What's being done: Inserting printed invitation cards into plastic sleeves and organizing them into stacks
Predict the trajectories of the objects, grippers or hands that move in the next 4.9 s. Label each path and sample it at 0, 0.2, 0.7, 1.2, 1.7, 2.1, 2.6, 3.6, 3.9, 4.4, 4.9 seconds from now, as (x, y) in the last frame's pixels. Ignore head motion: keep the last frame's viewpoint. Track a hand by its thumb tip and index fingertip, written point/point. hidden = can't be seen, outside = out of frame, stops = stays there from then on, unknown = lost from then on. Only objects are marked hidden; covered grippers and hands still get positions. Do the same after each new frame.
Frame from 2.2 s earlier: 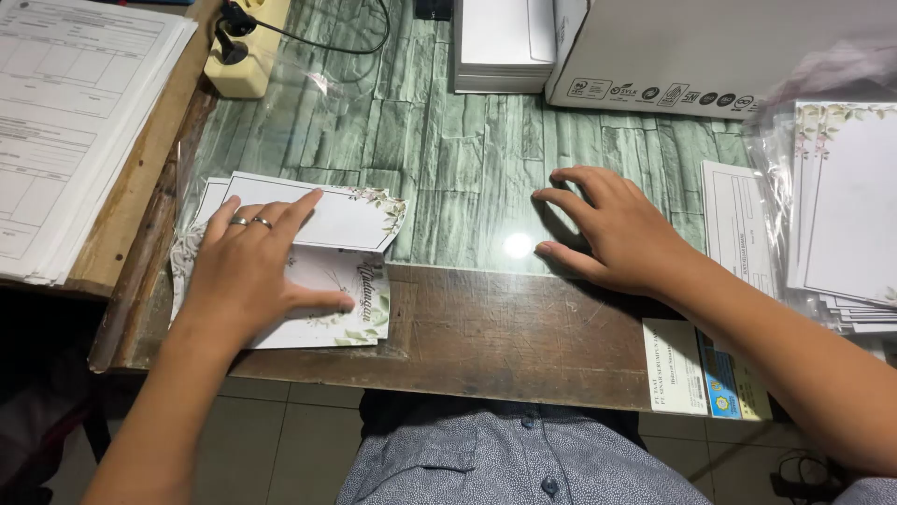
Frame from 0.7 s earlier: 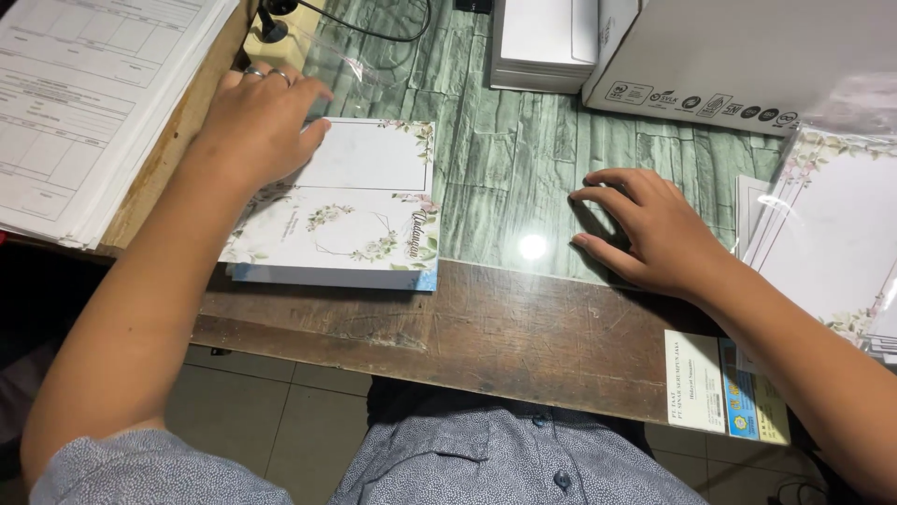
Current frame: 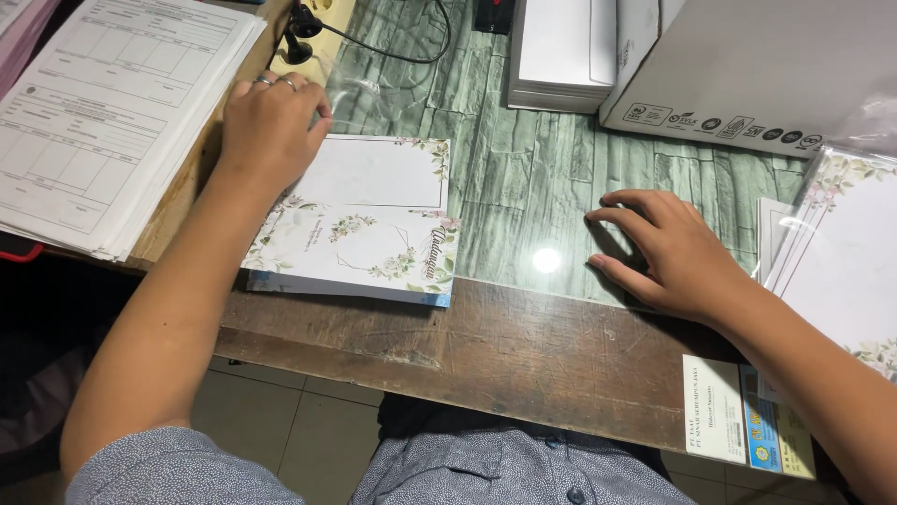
folded floral invitation card: (353, 250) (353, 250) (353, 250) (353, 250) (353, 250) (351, 297) (384, 273) (384, 273) (384, 273) (391, 270) (415, 272)
clear plastic sleeve: (336, 105) (323, 101) (309, 84) (424, 170) (578, 184) (636, 147) (594, 225) (664, 188) (665, 178) (636, 195) (675, 170)
left hand: (322, 118)/(317, 115) (291, 86)/(291, 89) (264, 24)/(275, 15) (484, 147)/(486, 165) (449, 218)/(447, 133) (417, 289)/(389, 165) (505, 277)/(543, 136) (526, 157)/(551, 98) (617, 233)/(642, 244) (401, 283)/(409, 244) (443, 255)/(446, 234)
right hand: (597, 262)/(592, 216) (598, 262)/(592, 216) (597, 263)/(592, 218) (573, 281)/(550, 187) (627, 222)/(612, 216) (652, 204)/(632, 203) (663, 231)/(648, 228) (715, 179)/(694, 177) (691, 192)/(670, 192) (686, 182)/(673, 177) (693, 182)/(689, 171)

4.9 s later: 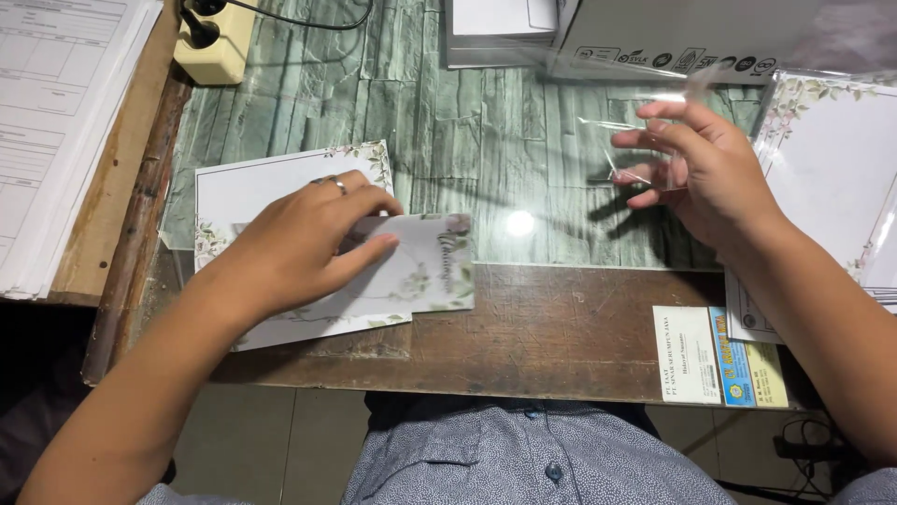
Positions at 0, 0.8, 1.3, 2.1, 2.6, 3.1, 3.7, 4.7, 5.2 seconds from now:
folded floral invitation card: (362, 267) (515, 234) (516, 230) (538, 239) (550, 225) (560, 236) (576, 239) (585, 236) (576, 246)
clear plastic sleeve: (624, 119) (181, 61) (321, 155) (522, 289) (495, 290) (497, 309) (491, 301) (609, 128) (560, 213)
left hand: (393, 242)/(396, 218) (539, 184)/(534, 176) unknown
right hand: (647, 128)/(642, 116) (569, 224)/(566, 201) (561, 237)/(558, 206) (575, 238)/(570, 197) (609, 236)/(618, 174) (605, 251)/(597, 180) (627, 264)/(638, 183) (676, 138)/(678, 120) (619, 243)/(616, 231)

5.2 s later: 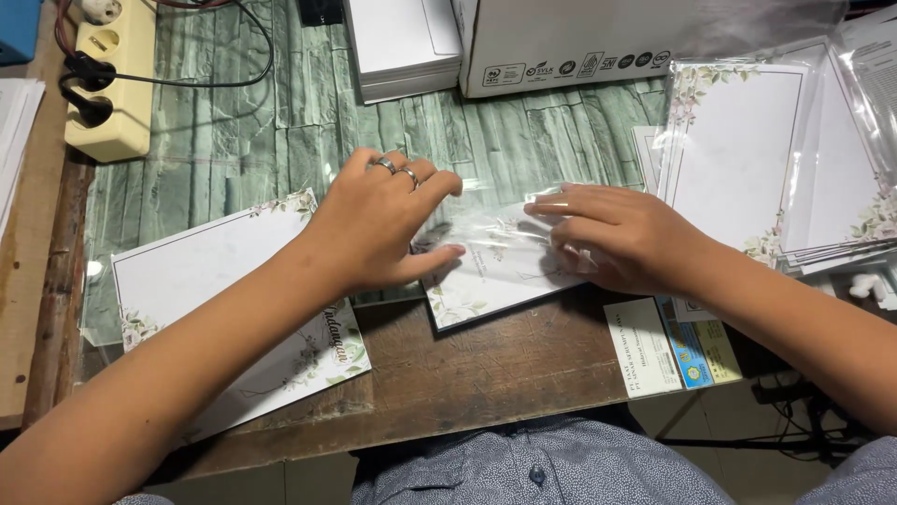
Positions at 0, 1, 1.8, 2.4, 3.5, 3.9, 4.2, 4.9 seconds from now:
folded floral invitation card: (516, 264) (545, 272) (578, 269) (530, 221) (403, 174) (390, 169) (381, 161) (357, 148)
clear plastic sleeve: (498, 231) (439, 177) (425, 174) (425, 167) (410, 175) (397, 171) (388, 163) (366, 150)
left hand: (451, 248)/(448, 194) (473, 208)/(488, 163) (453, 218)/(490, 163) (489, 235)/(490, 167) (494, 247)/(488, 158) (496, 256)/(471, 152) (491, 249)/(465, 134) (453, 211)/(443, 143)
right hand: (560, 250)/(553, 240) (573, 326)/(559, 241) (570, 286)/(556, 198) (536, 252)/(547, 166) (488, 281)/(469, 210) (493, 279)/(468, 209) (482, 276)/(456, 202) (469, 259)/(450, 192)

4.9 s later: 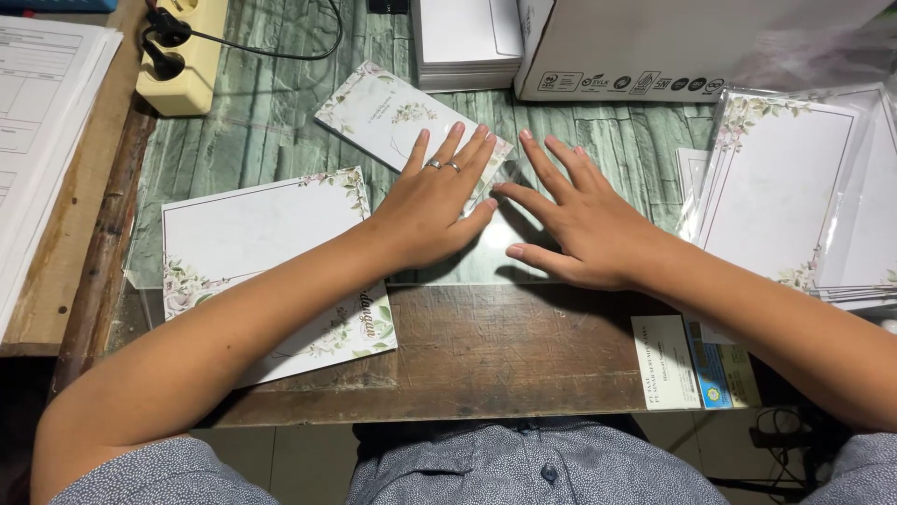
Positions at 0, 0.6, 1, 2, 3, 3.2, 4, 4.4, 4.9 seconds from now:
folded floral invitation card: (411, 135) (414, 135) (382, 113) stops
floral invitation card: (276, 278) (276, 278) (274, 282) (324, 291) (496, 259) (529, 243) (537, 245) (543, 253) (547, 247)
clear plastic sleeve: (418, 139) (421, 139) (387, 117) stops
left hand: (497, 206)/(495, 141) (482, 206)/(490, 156) (404, 307)/(409, 236) (375, 367)/(330, 229) (425, 251)/(437, 212) (510, 261)/(520, 190) (493, 288)/(474, 193) (483, 245)/(475, 201) (514, 354)/(538, 265)
right hand: (508, 254)/(496, 188) (526, 182)/(521, 172) (566, 129)/(564, 138) (512, 207)/(502, 177) (586, 241)/(571, 202) (613, 225)/(614, 181) (594, 283)/(607, 196) (617, 247)/(599, 196) (570, 348)/(555, 256)

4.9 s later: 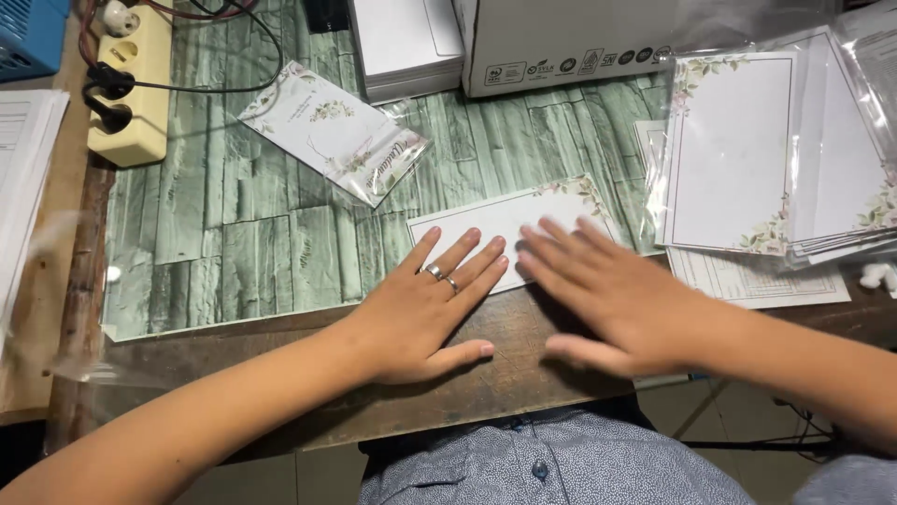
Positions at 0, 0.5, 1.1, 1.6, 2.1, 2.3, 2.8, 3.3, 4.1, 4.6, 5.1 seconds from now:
floral invitation card: (516, 238) (507, 243) (499, 241) (516, 227) (518, 214) (524, 214) (504, 251) (499, 260) (500, 261) (508, 253) (521, 255)
clear plastic sleeve: (98, 351) (98, 351) (98, 351) (98, 351) (63, 363) (92, 354) (427, 234) (507, 241) (515, 202) (532, 176) (556, 193)
left hand: (495, 351)/(507, 259) (493, 358)/(508, 261) (492, 358)/(515, 272) (461, 370)/(469, 317) (480, 344)/(480, 260) (489, 348)/(489, 267) (490, 396)/(486, 315) (474, 412)/(492, 311) (476, 311)/(474, 258) (447, 320)/(458, 242) (505, 292)/(494, 236)
right hand: (550, 337)/(521, 248) (552, 350)/(529, 254) (571, 339)/(568, 241) (320, 357)/(294, 310) (48, 416)/(113, 388) (126, 386)/(153, 357) (483, 309)/(464, 222) (558, 357)/(543, 258) (545, 300)/(532, 209) (588, 277)/(579, 201) (598, 215)/(563, 181)

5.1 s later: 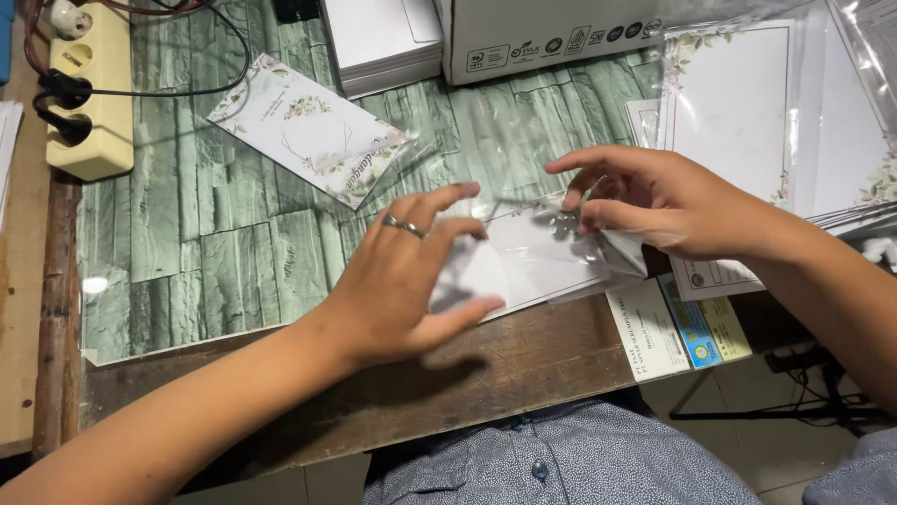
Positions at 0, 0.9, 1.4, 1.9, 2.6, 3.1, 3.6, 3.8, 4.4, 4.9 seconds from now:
floral invitation card: (512, 262) (512, 262) (503, 295) (545, 241) (605, 105) (646, 161) (665, 249) (662, 234) (659, 243) (603, 214)
clear plastic sleeve: (540, 189) (460, 153) (430, 129) (436, 114) (433, 95) (412, 160) (437, 272) (429, 280) (402, 307) (401, 256)
left hand: (491, 297)/(476, 239) (422, 154)/(396, 116) (392, 118)/(375, 80) (417, 145)/(420, 107) (437, 171)/(458, 90) (489, 168)/(538, 140) (539, 212)/(549, 221) (535, 229)/(561, 222) (528, 231)/(574, 194) (553, 203)/(557, 124)
right hand: (584, 210)/(547, 176) (567, 203)/(547, 168) (516, 343)/(482, 283) (583, 247)/(561, 227) (597, 89)/(566, 120) (686, 152)/(641, 123) (658, 242)/(620, 237) (649, 233)/(643, 239) (631, 240)/(617, 216) (547, 178)/(536, 127)

